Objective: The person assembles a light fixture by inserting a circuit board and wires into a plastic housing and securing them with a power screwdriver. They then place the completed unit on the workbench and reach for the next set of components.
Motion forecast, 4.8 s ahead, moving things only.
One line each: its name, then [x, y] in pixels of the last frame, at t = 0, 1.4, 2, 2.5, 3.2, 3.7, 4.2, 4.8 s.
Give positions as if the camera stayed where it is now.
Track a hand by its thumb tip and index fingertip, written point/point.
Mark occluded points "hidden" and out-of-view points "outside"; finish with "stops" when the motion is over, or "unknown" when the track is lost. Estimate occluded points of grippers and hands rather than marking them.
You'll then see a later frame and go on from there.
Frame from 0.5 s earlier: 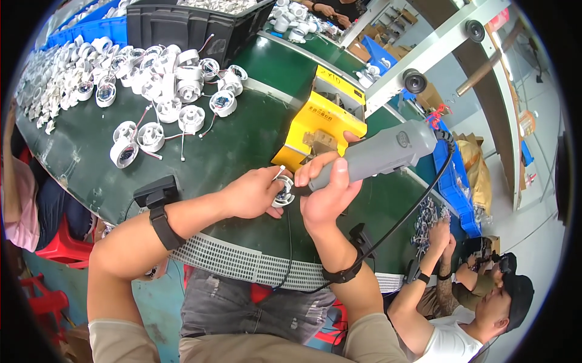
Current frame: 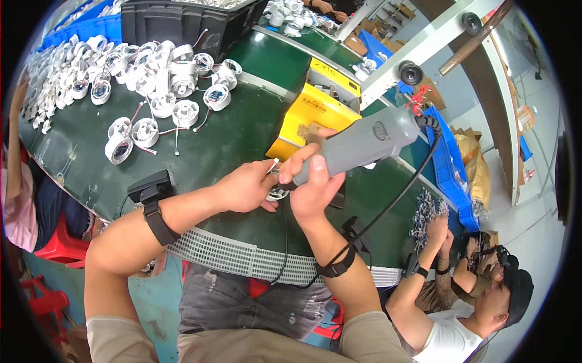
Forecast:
grey electric screwdriver: [359, 145] [340, 123] [340, 123] [340, 123] [340, 123] [340, 123] [340, 123] [393, 120]
round white light housing with wires: [276, 186] [290, 194] [280, 183] [285, 189] [290, 184] [294, 192] [291, 191] [274, 183]
left hand: [279, 175]/[285, 176] [289, 205]/[308, 177] [278, 158]/[298, 166] [286, 173]/[303, 169] [280, 176]/[303, 166] [292, 187]/[313, 169] [290, 190]/[298, 172] [275, 179]/[277, 176]
right hand: [318, 154]/[320, 129] [311, 186]/[314, 168] [297, 198]/[301, 201] [294, 191]/[297, 198] [309, 203]/[313, 189] [296, 202]/[306, 189] [312, 177]/[322, 160] [379, 112]/[389, 95]

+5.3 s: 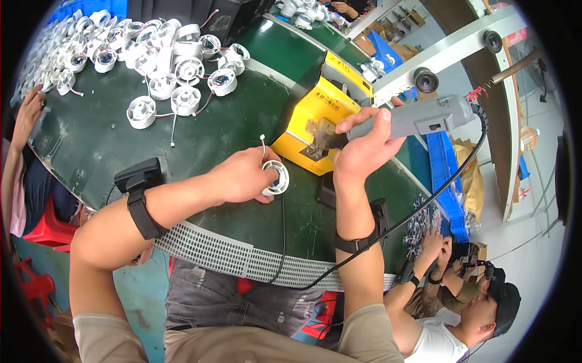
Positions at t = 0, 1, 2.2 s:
grey electric screwdriver: [407, 121] [374, 147] [318, 123]
round white light housing with wires: [274, 178] [273, 177] [226, 79]
left hand: [275, 175]/[277, 171] [276, 173]/[277, 170] [204, 113]/[233, 83]
right hand: [386, 110]/[392, 96] [350, 145]/[352, 121] [382, 159]/[392, 151]

